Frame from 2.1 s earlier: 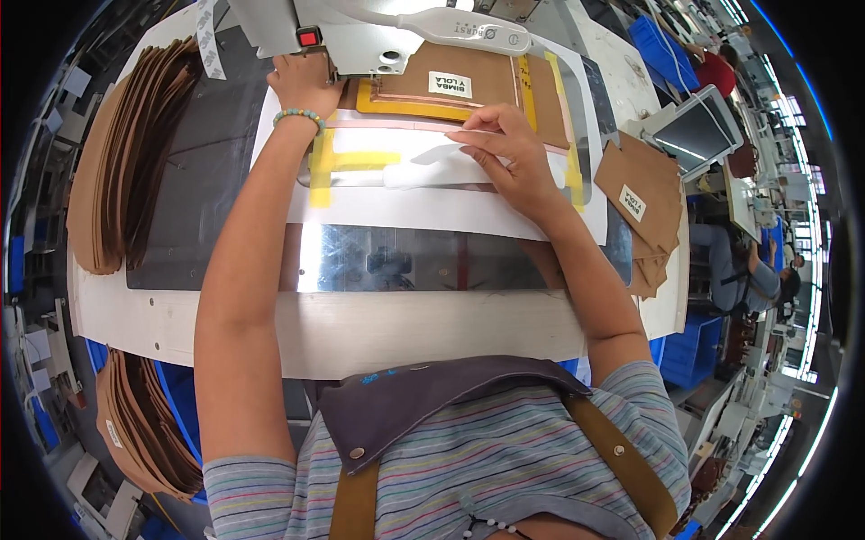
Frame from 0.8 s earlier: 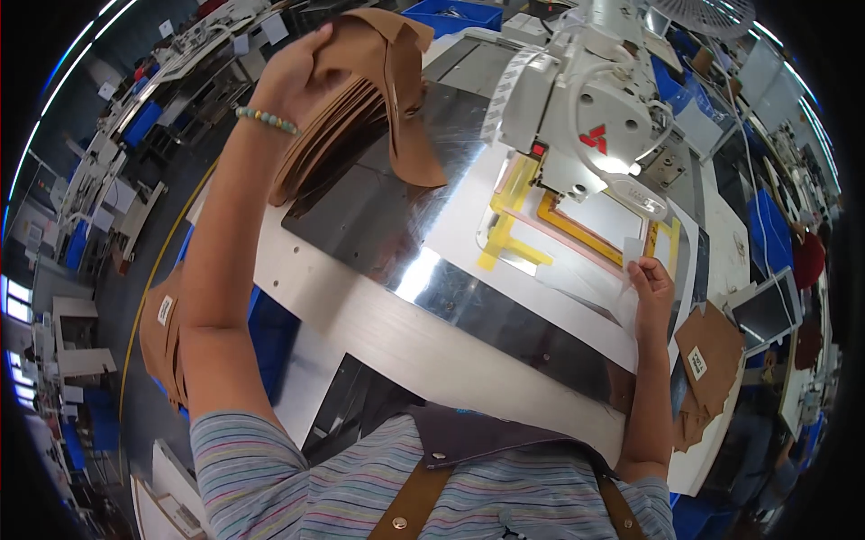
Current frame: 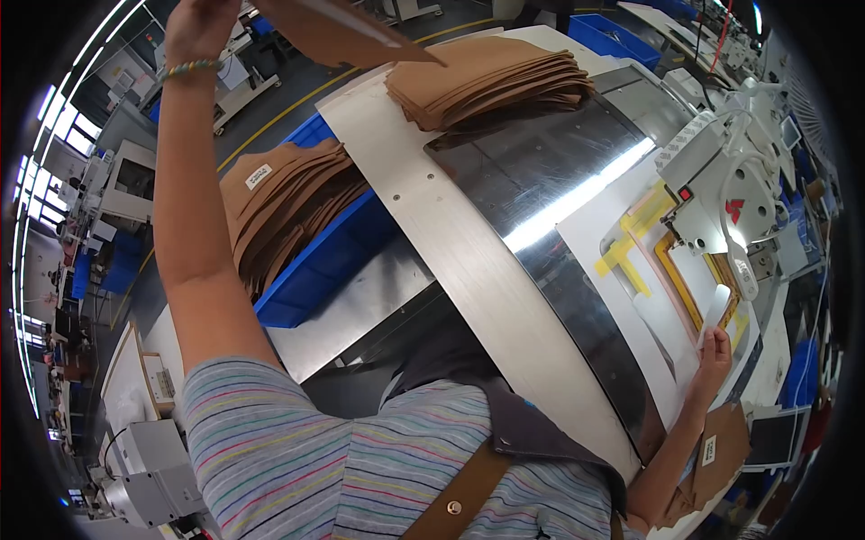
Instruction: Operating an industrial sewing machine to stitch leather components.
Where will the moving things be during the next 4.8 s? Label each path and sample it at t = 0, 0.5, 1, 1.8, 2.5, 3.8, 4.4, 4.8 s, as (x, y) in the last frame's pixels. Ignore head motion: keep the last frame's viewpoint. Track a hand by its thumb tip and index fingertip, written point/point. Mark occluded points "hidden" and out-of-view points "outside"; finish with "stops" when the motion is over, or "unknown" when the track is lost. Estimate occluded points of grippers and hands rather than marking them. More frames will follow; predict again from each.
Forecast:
brown leather panel with labeled pocket: (338, 30) (263, 188) (273, 176) stops
white reinforcement strip: (716, 309) (708, 304) (753, 329) (680, 264) (673, 259) (689, 282) (695, 283) (686, 274)
left hand: outside (212, 240)/(216, 234) (212, 162)/(206, 152) (616, 274)/(634, 246) (622, 284)/(639, 244) (625, 272)/(640, 242) (629, 275)/(643, 244) (633, 279)/(645, 248)
right hand: (710, 332)/(708, 329) (706, 330)/(701, 327) (742, 346)/(737, 348) (678, 279)/(680, 286) (667, 271)/(669, 277) (699, 328)/(694, 323) (711, 291)/(706, 295) (684, 286)/(674, 279)

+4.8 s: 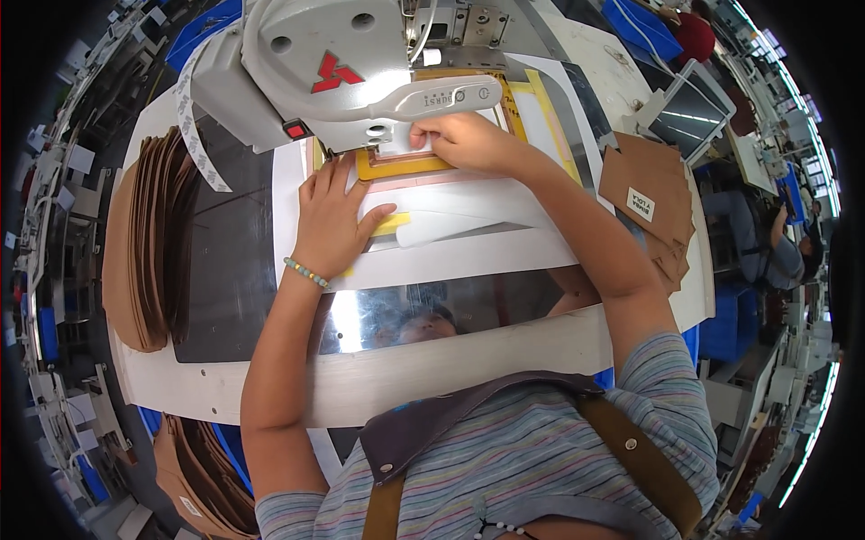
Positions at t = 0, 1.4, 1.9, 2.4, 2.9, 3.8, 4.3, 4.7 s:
large brown leather panel: (123, 263) (117, 265) (116, 247) (122, 266) (255, 231) (430, 136) (462, 137) (459, 135)
left hand: (389, 207)/(368, 167) (134, 220)/(134, 217) (133, 222)/(135, 216) (166, 217)/(163, 203) (263, 298)/(263, 269) (308, 207)/(320, 181) (328, 218)/(324, 177) (323, 219)/(319, 187)
right hand: (436, 143)/(422, 150) (515, 133)/(499, 130) (506, 138)/(493, 140) (487, 144)/(470, 138) (373, 232)/(364, 218) (547, 176)/(544, 175) (544, 198)/(547, 163) (547, 196)/(545, 164)

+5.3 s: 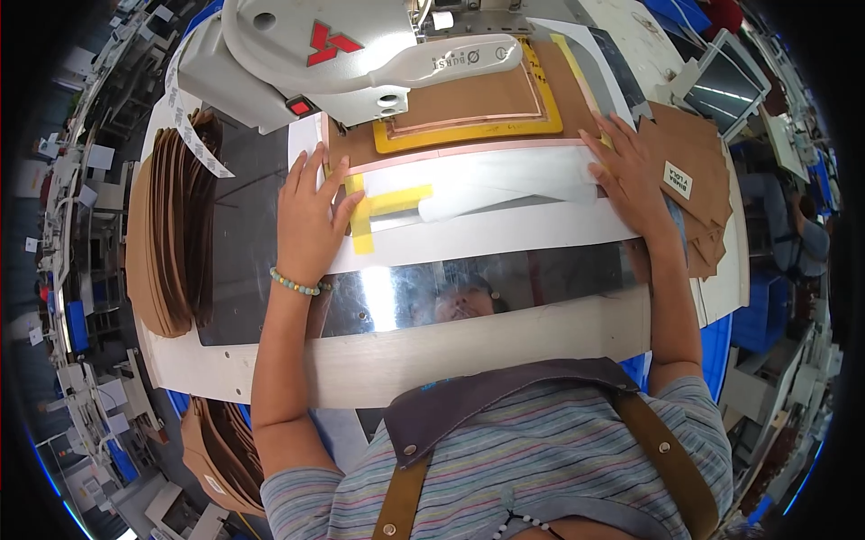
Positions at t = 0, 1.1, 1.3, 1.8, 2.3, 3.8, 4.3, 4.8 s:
large brown leather panel: (459, 108) (483, 99) (480, 100) (564, 93) stops
small brown pocket piece with white label: (683, 167) (676, 154) (670, 156) (517, 82) (445, 95) (484, 91) (482, 88) (477, 87)
left hand: (356, 196)/(343, 161) (331, 191)/(329, 157) (336, 190)/(335, 154) (338, 162)/(339, 131) (365, 140)/(372, 118) (370, 112)/(382, 86) (356, 114)/(363, 98) (351, 117)/(355, 99)
right hand: (590, 166)/(584, 135) (635, 153)/(635, 131) (680, 168)/(681, 169) (534, 71)/(526, 61) (456, 84)/(446, 84) (416, 137)/(392, 139) stops

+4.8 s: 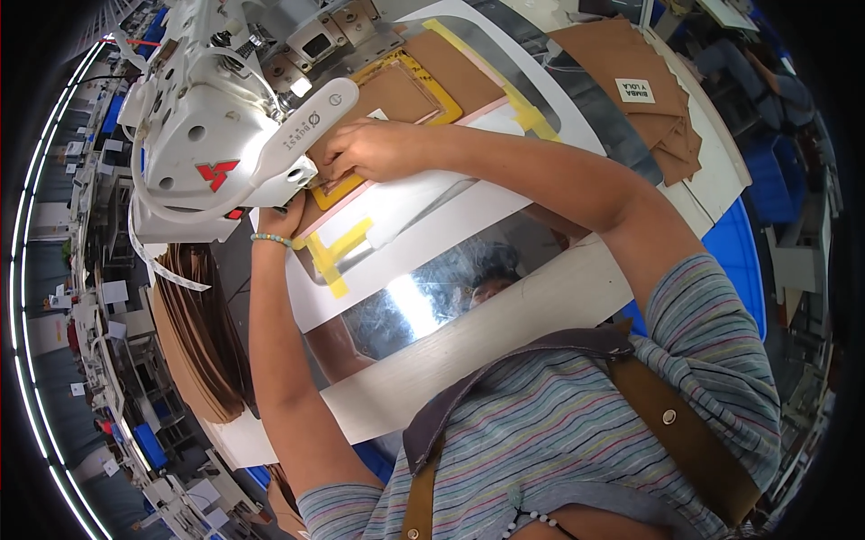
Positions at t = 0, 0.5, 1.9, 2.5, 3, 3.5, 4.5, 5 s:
large brown leather panel: (453, 74) (453, 74) (409, 172) (405, 177) (402, 180) (392, 185) stops
small brown pocket piece with white label: (384, 108) (380, 118) (405, 172) (406, 176) (402, 178) (397, 178) (364, 190) (383, 177)
left hand: (302, 182)/(298, 165) (294, 184)/(290, 171) (344, 224)/(343, 202) (363, 220)/(358, 189) (387, 210)/(382, 180) (413, 191)/(408, 163) (417, 165)/(413, 144) (382, 208)/(383, 179)
right hand: (354, 173)/(337, 182) (346, 153)/(324, 155) (462, 127)/(433, 119) (462, 129)/(435, 122) (459, 133)/(432, 129) (454, 139)/(430, 136) (473, 129)/(455, 129) (474, 182)/(442, 190)

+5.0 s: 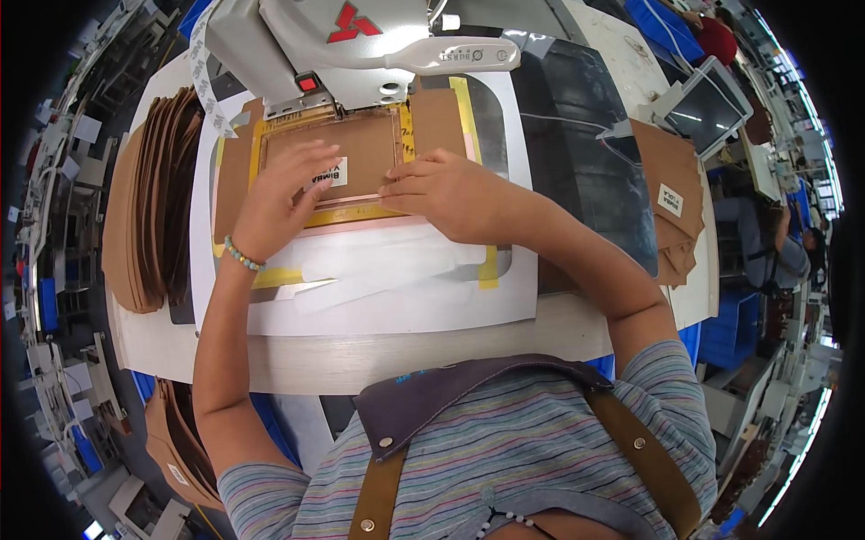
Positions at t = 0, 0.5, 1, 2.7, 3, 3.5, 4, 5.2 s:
large brown leather panel: (338, 165) (340, 164) (336, 151) (349, 126) (357, 118) (396, 114) (410, 111) (146, 408)
small brown pocket piece with white label: (338, 159) (327, 154) (318, 143) (338, 122) (338, 122) (338, 122) (338, 122) (153, 419)
white reinforcement strip: hidden hidden hidden hidden hidden hidden (409, 191) (434, 151)
left hand: (322, 188)/(338, 160) (363, 220)/(379, 177) (359, 212)/(381, 168) (234, 140)/(228, 124) (249, 142)/(243, 119) (299, 133)/(281, 101) (316, 116)/(299, 98) (138, 485)/(130, 483)
right hand: (419, 205)/(385, 198) (415, 213)/(385, 200) (418, 207)/(389, 192) (744, 183)/(709, 48) (442, 257)/(431, 183) (418, 207)/(404, 148) (434, 212)/(436, 147) (455, 150)/(458, 144)

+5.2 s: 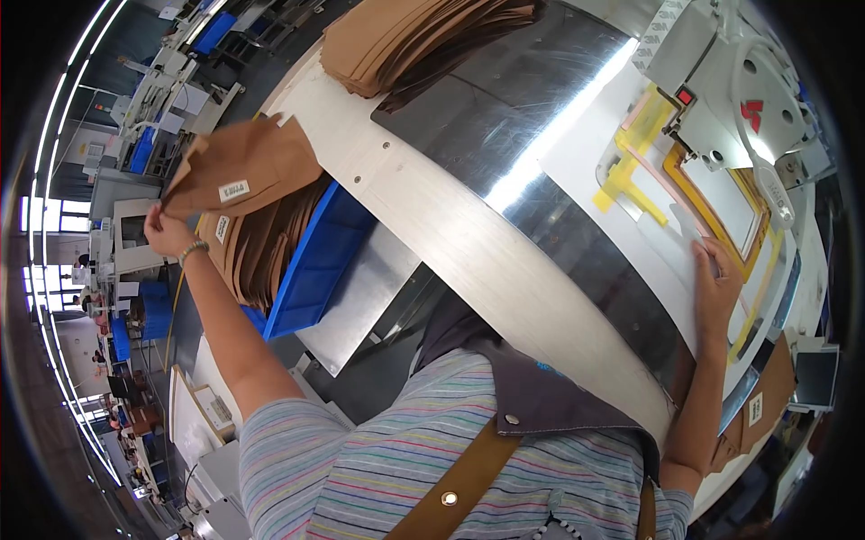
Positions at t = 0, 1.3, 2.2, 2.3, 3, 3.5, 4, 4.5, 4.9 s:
large brown leather panel: (246, 165) (294, 185) stops
small brown pocket piece with white label: (236, 180) (239, 218) stops
white reinforcement strip: (687, 232) (731, 200) (691, 182) (689, 180) (707, 190) (702, 196) (704, 201) (712, 206) (698, 189)
left hand: (162, 213)/(157, 205) (375, 65)/(371, 45) (631, 206)/(647, 160) (632, 207)/(648, 160) (639, 201)/(651, 158) (637, 198)/(647, 159) (638, 197)/(648, 159) (643, 200)/(655, 160) (648, 206)/(652, 160)
right hand: (699, 247)/(702, 245) (748, 216)/(744, 211) (710, 199)/(707, 193) (704, 203)/(700, 199) (735, 215)/(735, 214) (731, 248)/(728, 247) (742, 233)/(746, 243) (684, 172)/(677, 174) (722, 226)/(717, 213)

